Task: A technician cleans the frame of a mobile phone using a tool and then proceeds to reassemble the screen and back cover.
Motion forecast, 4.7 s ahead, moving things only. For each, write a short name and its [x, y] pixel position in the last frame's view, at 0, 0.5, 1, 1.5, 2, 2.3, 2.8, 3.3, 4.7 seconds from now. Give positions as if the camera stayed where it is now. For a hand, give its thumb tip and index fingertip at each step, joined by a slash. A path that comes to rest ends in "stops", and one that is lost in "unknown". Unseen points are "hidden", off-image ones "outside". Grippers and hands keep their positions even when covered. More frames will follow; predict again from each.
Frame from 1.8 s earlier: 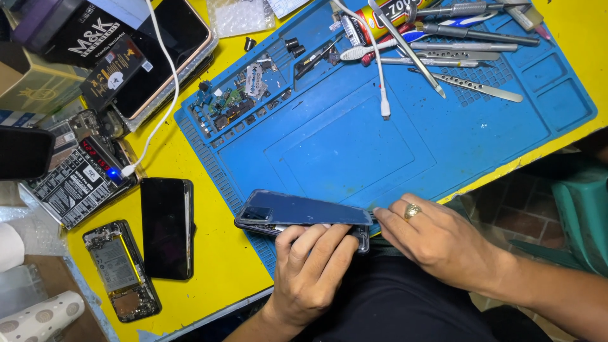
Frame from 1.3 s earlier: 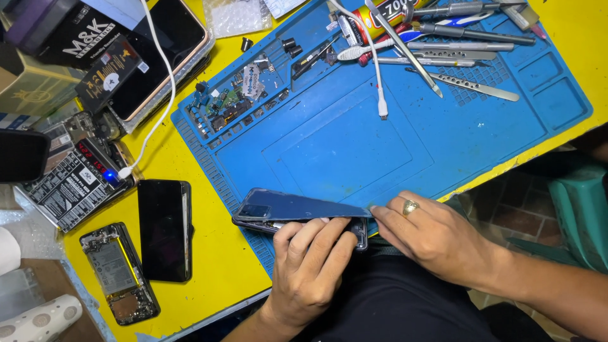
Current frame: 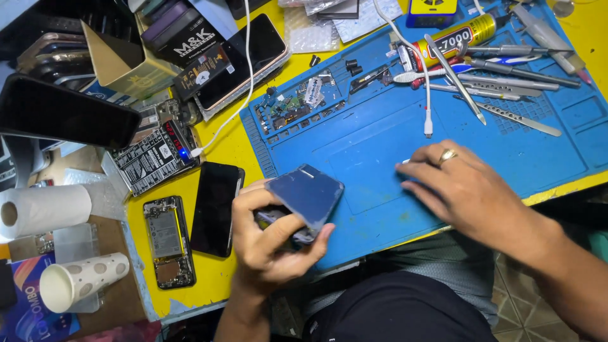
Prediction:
smartphone body with black screen: [290, 226] [301, 230] [317, 224] [328, 218] [329, 212] [327, 211] [300, 193] [304, 192] [314, 184]
blue phone back cover: [306, 194] [307, 189] [320, 182] [329, 176] [330, 172] [324, 179] [313, 179] [329, 169] [332, 158]
razor blade: [403, 165] [407, 178] [347, 210] [355, 202] [354, 196] [350, 196] [342, 199] [342, 195] [349, 195]
left hand: [334, 226]/[307, 216] [330, 225]/[311, 223] [330, 228]/[318, 222] [343, 224]/[323, 223] [345, 223]/[324, 224] [343, 219]/[324, 221] [332, 230]/[316, 235] [336, 246]/[328, 224] [337, 240]/[332, 225]
right hand: [406, 188]/[399, 165] [419, 188]/[420, 175] [359, 232]/[355, 217] [361, 226]/[358, 210] [360, 210]/[359, 198] [360, 210]/[357, 197] [357, 208]/[352, 195] [352, 204]/[349, 194] [358, 205]/[356, 192]

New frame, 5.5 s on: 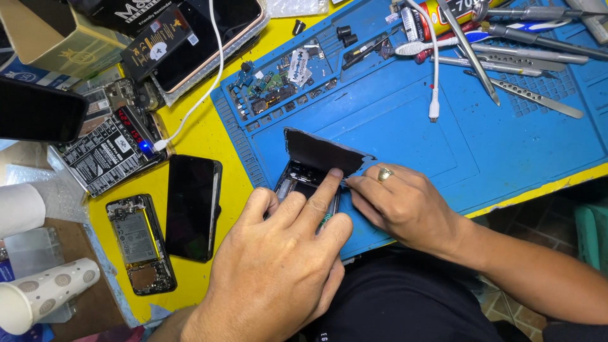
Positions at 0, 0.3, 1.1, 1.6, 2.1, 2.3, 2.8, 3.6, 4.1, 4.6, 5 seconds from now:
smartphone body with black screen: [304, 186] [301, 186] [243, 170] [290, 181] [261, 213] [243, 210] [191, 186] [171, 198] [191, 195] [88, 207] [121, 186]
blue phone back cover: [325, 153] [313, 156] [216, 156] [324, 94] [342, 140] [403, 61] [411, 46] [400, 47] [383, 49] [351, 13] [302, 181]
razor blade: [344, 183] [359, 174] hidden hidden hidden [386, 149] stops
left hand: [334, 259]/[331, 234] [321, 250]/[324, 233] [226, 225]/[237, 234] [263, 204]/[179, 106] [298, 180]/[237, 139] [298, 195]/[227, 149] [230, 201]/[200, 122] [208, 221]/[189, 142] [225, 217]/[209, 141] [113, 225]/[102, 156] [175, 204]/[117, 117]
right hand: [350, 190]/[349, 181] [376, 185]/[365, 168] [308, 119]/[266, 88] [319, 118]/[351, 153] [310, 123]/[305, 109] [340, 106]/[354, 118] [370, 103]/[407, 120] [367, 110]/[381, 109] [365, 100]/[397, 124] [382, 93]/[393, 107] outside

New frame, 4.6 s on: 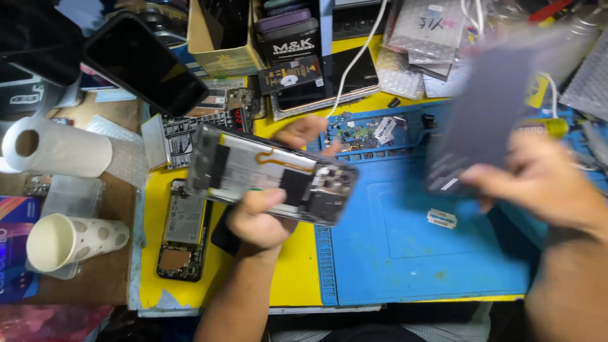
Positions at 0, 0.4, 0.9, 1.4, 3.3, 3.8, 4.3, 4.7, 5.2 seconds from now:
smartphone body with black screen: [271, 176] [283, 170] [342, 180] [357, 185] [398, 235] [395, 233] [389, 225] stops
blue phone back cover: [480, 114] [382, 219] stops
left hand: [282, 196]/[299, 144] [316, 198]/[298, 122] [358, 201]/[334, 135] [371, 205]/[350, 139] [392, 267]/[404, 206] [386, 264]/[396, 205] [386, 256]/[396, 194] [392, 255]/[393, 193] [386, 251]/[390, 191]
right hand: [470, 173]/[471, 187] [526, 114]/[520, 120] outside outside unknown

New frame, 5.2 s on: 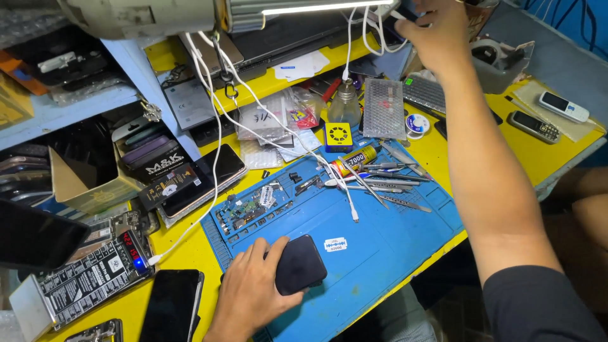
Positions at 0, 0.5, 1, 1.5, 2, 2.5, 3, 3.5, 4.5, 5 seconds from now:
smartphone body with black screen: [295, 266] [290, 265] [289, 264] [293, 265] [293, 265] [292, 264] [282, 258] [264, 250] [259, 249] [263, 246]
white charging cable: [382, 33] [378, 37] [375, 36] [364, 35] [356, 41] [352, 36] [401, 5] [403, 114] [316, 202] [320, 201]
left hand: [304, 292]/[285, 240] [300, 291]/[280, 241] [299, 289]/[280, 240] [302, 291]/[283, 240] [302, 292]/[282, 241] [303, 291]/[284, 241] [294, 285]/[271, 233] [279, 275]/[249, 228] [281, 246]/[241, 220] [279, 241]/[245, 220]
right hand: [401, 20]/[411, 4] [391, 9]/[394, 7] [390, 13]/[388, 17] [362, 28]/[377, 16] [365, 18]/[365, 24] outside outside [453, 171]/[434, 164] [299, 232]/[303, 224] [300, 229]/[304, 222]

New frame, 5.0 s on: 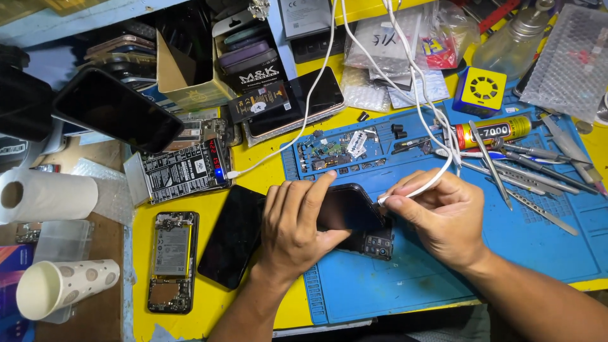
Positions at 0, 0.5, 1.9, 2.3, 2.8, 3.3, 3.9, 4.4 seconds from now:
smartphone body with black screen: [342, 209] [343, 204] [341, 182] [339, 183] [333, 180] [330, 194] [334, 194] [334, 185]
white charging cable: [432, 181] [423, 174] [447, 153] [447, 154] [442, 148] [439, 153] [437, 143] [434, 134]
left hand: [361, 208]/[331, 173] [347, 220]/[332, 170] [257, 173]/[321, 164] [250, 172]/[319, 159] [248, 170]/[312, 160] [243, 194]/[306, 175] [253, 211]/[304, 182] [250, 194]/[306, 175]
right hand: [390, 202]/[399, 196] [383, 190]/[393, 185] [394, 176]/[380, 164] [410, 172]/[387, 181] [409, 160]/[381, 172] [406, 169]/[382, 183] [400, 160]/[378, 155] [400, 149]/[387, 146]

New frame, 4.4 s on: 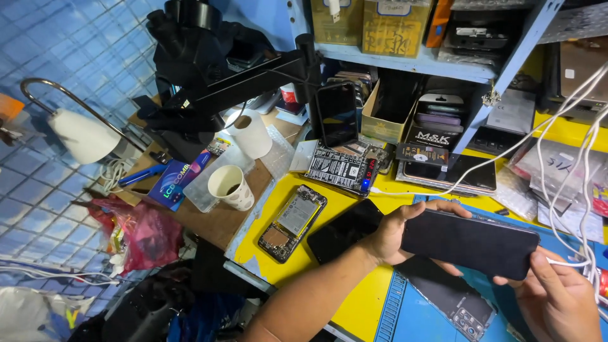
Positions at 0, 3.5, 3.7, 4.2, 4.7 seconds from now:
smartphone body with black screen: [467, 243] [434, 233] [447, 236] stops
white charging cable: [572, 263] [556, 254] [532, 244] [529, 257] [530, 260]
left hand: [424, 204]/[466, 217] [403, 189]/[439, 205] [407, 179]/[448, 211] stops
right hand: [535, 253]/[520, 246] outside [517, 256]/[521, 245] [514, 272]/[513, 253] [514, 270]/[514, 257]

